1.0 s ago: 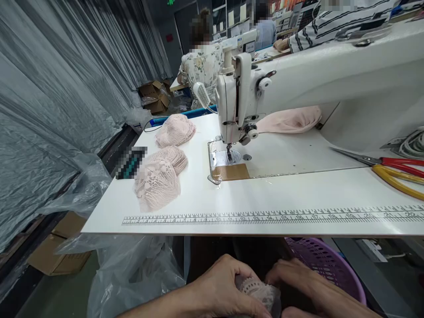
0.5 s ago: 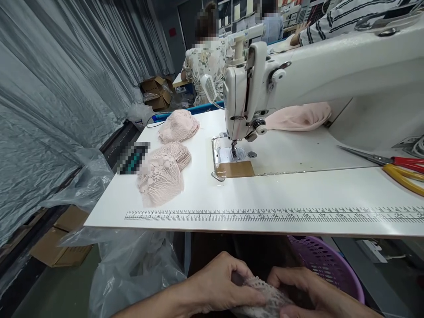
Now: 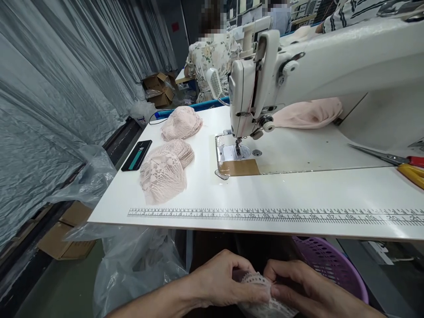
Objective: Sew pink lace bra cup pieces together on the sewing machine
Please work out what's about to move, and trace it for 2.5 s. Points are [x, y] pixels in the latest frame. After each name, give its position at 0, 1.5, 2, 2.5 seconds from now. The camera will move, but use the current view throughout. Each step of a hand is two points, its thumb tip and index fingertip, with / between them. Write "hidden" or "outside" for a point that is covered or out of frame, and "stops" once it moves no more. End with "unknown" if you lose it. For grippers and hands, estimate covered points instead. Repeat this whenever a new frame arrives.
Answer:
pink lace bra cup with sheer lining: [261, 296] [265, 300] [256, 287] [213, 194]
left hand: [273, 305]/[252, 295] outside/[254, 306] [271, 310]/[253, 295] [242, 185]/[223, 181]
right hand: [267, 281]/[270, 298] [261, 281]/[279, 300] [261, 278]/[272, 290] [237, 171]/[254, 179]

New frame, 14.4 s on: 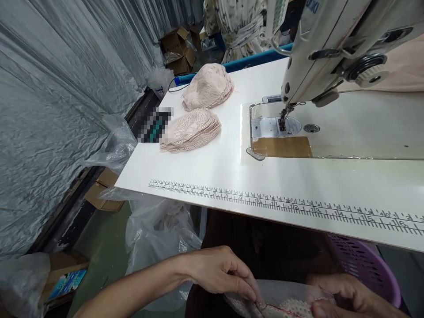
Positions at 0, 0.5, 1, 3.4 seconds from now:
left hand: [255, 297]/[268, 307] [253, 303]/[265, 305] outside/[276, 306] outside/[270, 302]

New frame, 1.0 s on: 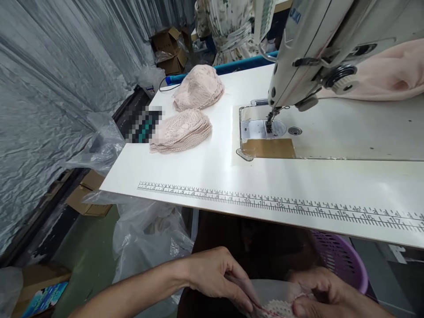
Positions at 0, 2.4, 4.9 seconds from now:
pink lace bra cup with sheer lining: [273, 299] [269, 291] [265, 295]
right hand: [286, 303]/outside [270, 295]/[271, 301] unknown

